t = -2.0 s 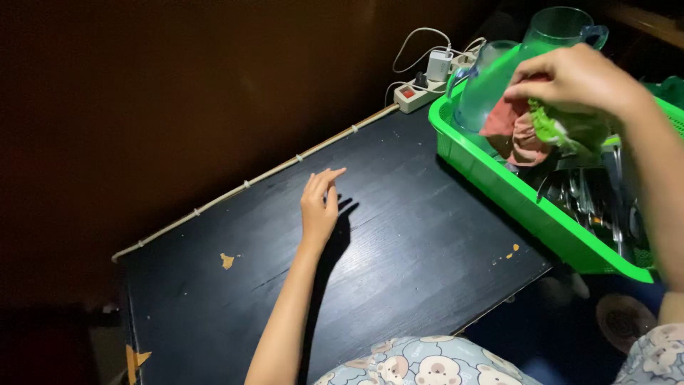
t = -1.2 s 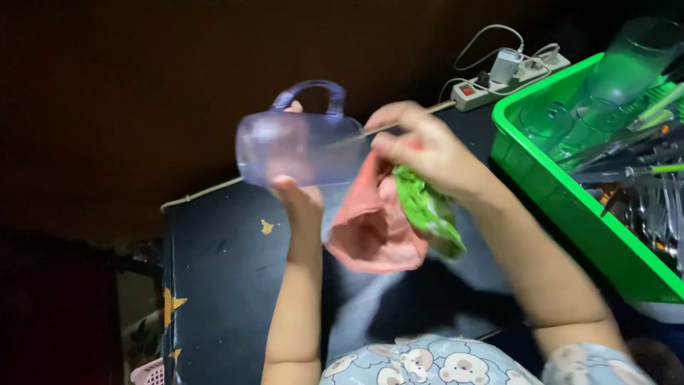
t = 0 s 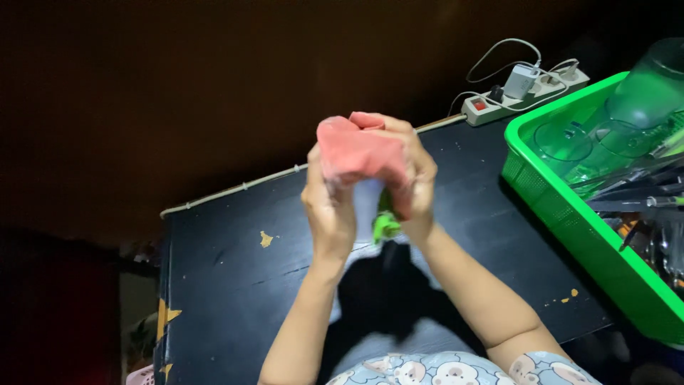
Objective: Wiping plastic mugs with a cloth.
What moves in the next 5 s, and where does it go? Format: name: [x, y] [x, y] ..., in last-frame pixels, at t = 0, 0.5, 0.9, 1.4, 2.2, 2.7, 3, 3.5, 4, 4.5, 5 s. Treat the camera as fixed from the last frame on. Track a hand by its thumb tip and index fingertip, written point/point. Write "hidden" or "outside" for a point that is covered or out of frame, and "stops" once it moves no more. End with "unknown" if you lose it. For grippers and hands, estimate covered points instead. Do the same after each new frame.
translucent bluish plastic mug: [361, 190] [354, 193] [359, 200] [284, 160] [377, 189] [362, 194] [311, 169] [323, 169] [340, 193] [313, 192] [346, 135]
pink and green cloth: [366, 160] [364, 156] [373, 172] [352, 158] [384, 136] [371, 139] [347, 169] [352, 172] [387, 182] [380, 193] [373, 198]
left hand: [351, 168]/[335, 137] [351, 164]/[340, 135] [342, 173]/[331, 141] [240, 180]/[233, 125] [358, 188]/[344, 137] [340, 174]/[339, 135] [275, 171]/[277, 126] [294, 154]/[293, 119] [300, 183]/[315, 137] [249, 166]/[294, 129] [351, 152]/[319, 115]
right hand: [392, 158]/[367, 130] [393, 159]/[389, 99] [378, 158]/[363, 135] [375, 160]/[371, 124] [439, 140]/[382, 115] [421, 171]/[384, 134] [359, 211]/[356, 142] [361, 190]/[361, 126] [391, 131]/[364, 149] [377, 136]/[364, 159] [351, 178]/[358, 184]

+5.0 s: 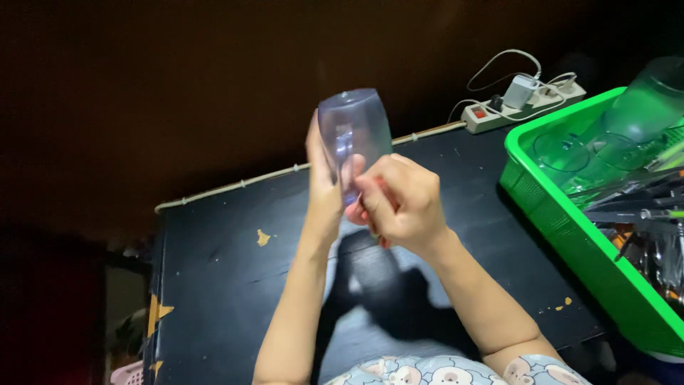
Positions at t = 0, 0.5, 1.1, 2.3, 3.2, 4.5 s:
translucent bluish plastic mug: [355, 139] [327, 143] [368, 163] [293, 163] [332, 165] [328, 132]
pink and green cloth: [383, 203] [389, 182] [401, 152] [345, 179] [371, 184] [384, 157]
left hand: [360, 156]/[328, 118] [321, 153]/[305, 126] [370, 169]/[341, 122] [339, 166]/[255, 165] [338, 189]/[288, 138] [331, 164]/[357, 140]
right hand: [362, 182]/[367, 188] [337, 187]/[332, 145] [425, 158]/[412, 104] [375, 187]/[345, 194] [412, 140]/[371, 152] [400, 188]/[372, 178]

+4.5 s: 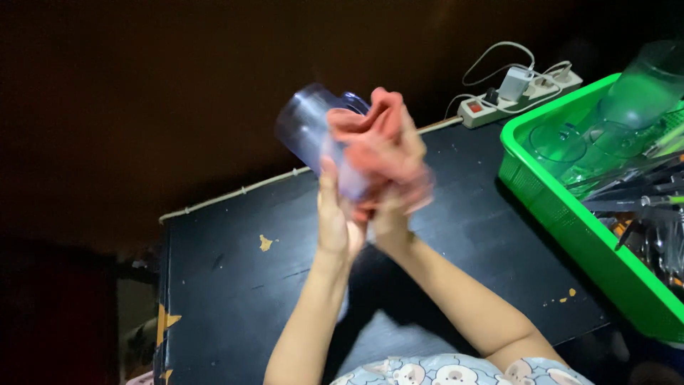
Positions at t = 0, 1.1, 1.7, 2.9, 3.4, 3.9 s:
translucent bluish plastic mug: [318, 134] [388, 249] [376, 241] [362, 239] [368, 238] [361, 177]
pink and green cloth: [377, 155] [391, 248] [379, 239] [381, 246] [397, 220] [411, 204]
left hand: [322, 165]/[348, 140] [380, 288]/[395, 230] [376, 278]/[374, 214] [360, 279]/[363, 215] [387, 270]/[363, 195] [349, 193]/[350, 170]
right hand: [394, 185]/[367, 177] [387, 252]/[374, 261] [381, 255]/[388, 254] [369, 271]/[364, 244] [369, 234]/[375, 214] [423, 223]/[432, 187]

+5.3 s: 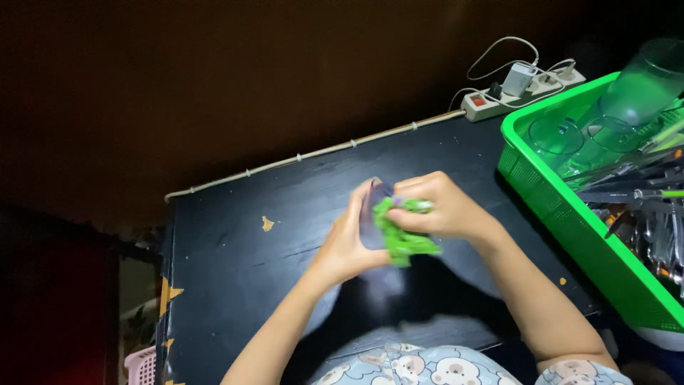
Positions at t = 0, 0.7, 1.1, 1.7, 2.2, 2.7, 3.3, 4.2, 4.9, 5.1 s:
translucent bluish plastic mug: [375, 217] [376, 205] [352, 194] [355, 229] [332, 154] [343, 156] [331, 175] [372, 199] [389, 197] [375, 186]
pink and green cloth: [404, 228] [432, 194] [380, 238] [385, 255] [367, 200] [378, 185] [391, 157] [422, 154] [430, 185] [386, 238]
left hand: [401, 254]/[375, 182] [390, 253]/[338, 185] [306, 187]/[326, 177] [334, 195]/[353, 198] [329, 169]/[348, 159] [352, 180]/[335, 156] [349, 200]/[318, 151] [397, 231]/[358, 166] [389, 219]/[371, 166] [361, 206]/[350, 155]
right hand: [393, 217]/[400, 217] [419, 178]/[415, 196] [366, 245]/[370, 221] [378, 276]/[381, 254] [346, 222]/[360, 179] [378, 211]/[390, 174] [391, 174]/[361, 155] [418, 165]/[411, 133] [411, 202]/[426, 166] [384, 246]/[411, 187]

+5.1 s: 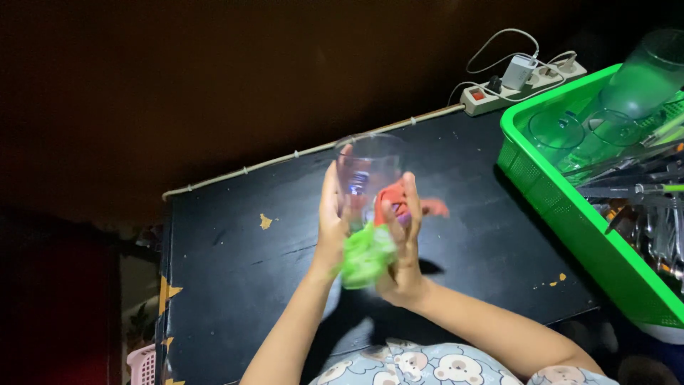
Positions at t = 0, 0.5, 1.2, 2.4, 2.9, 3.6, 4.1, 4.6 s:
translucent bluish plastic mug: [370, 182] [357, 222] [380, 245] [344, 182] [308, 178] [337, 175] [352, 176] [373, 228]
pink and green cloth: [379, 235] [391, 214] [393, 243] [396, 243] [396, 249] [391, 187] [388, 188] [398, 187]
left hand: [355, 202]/[344, 150] [377, 237]/[352, 173] [379, 275]/[393, 221] [328, 186]/[359, 177] [298, 190]/[284, 178] [322, 183]/[344, 164] [360, 186]/[343, 169] [373, 210]/[379, 180]
right hand: [378, 244]/[405, 183] [379, 220]/[377, 203] [379, 258]/[364, 249] [371, 211]/[368, 186] [399, 236]/[386, 203] [381, 220]/[407, 179] [383, 207]/[383, 169] [423, 172]/[398, 188]

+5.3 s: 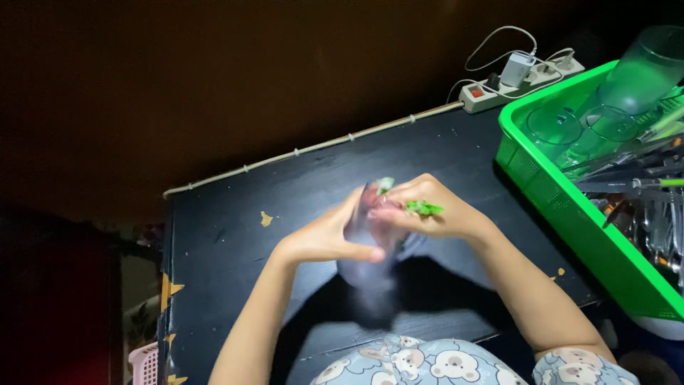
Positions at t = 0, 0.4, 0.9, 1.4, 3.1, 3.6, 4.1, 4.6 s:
translucent bluish plastic mug: [371, 235] [330, 170] [344, 181] [368, 204] [174, 199] [182, 178] [179, 191] [179, 191]
translucent bluish plastic mug: [642, 71] [642, 71] [642, 71] [642, 71] [642, 71] outside outside [365, 168]
pink and green cloth: [398, 205] [375, 184] [383, 172] [382, 205] hidden outside [635, 44] [389, 150]
left hand: [381, 253]/[373, 177] [307, 169]/[357, 163] [340, 184]/[319, 170] [367, 242]/[369, 191] [198, 206]/[140, 195] [202, 190]/[142, 194] [341, 170]/[356, 157] [324, 157]/[358, 146]
right hand: [385, 213]/[376, 209] [363, 214]/[370, 194] [387, 179]/[373, 163] [376, 264]/[364, 233] unknown

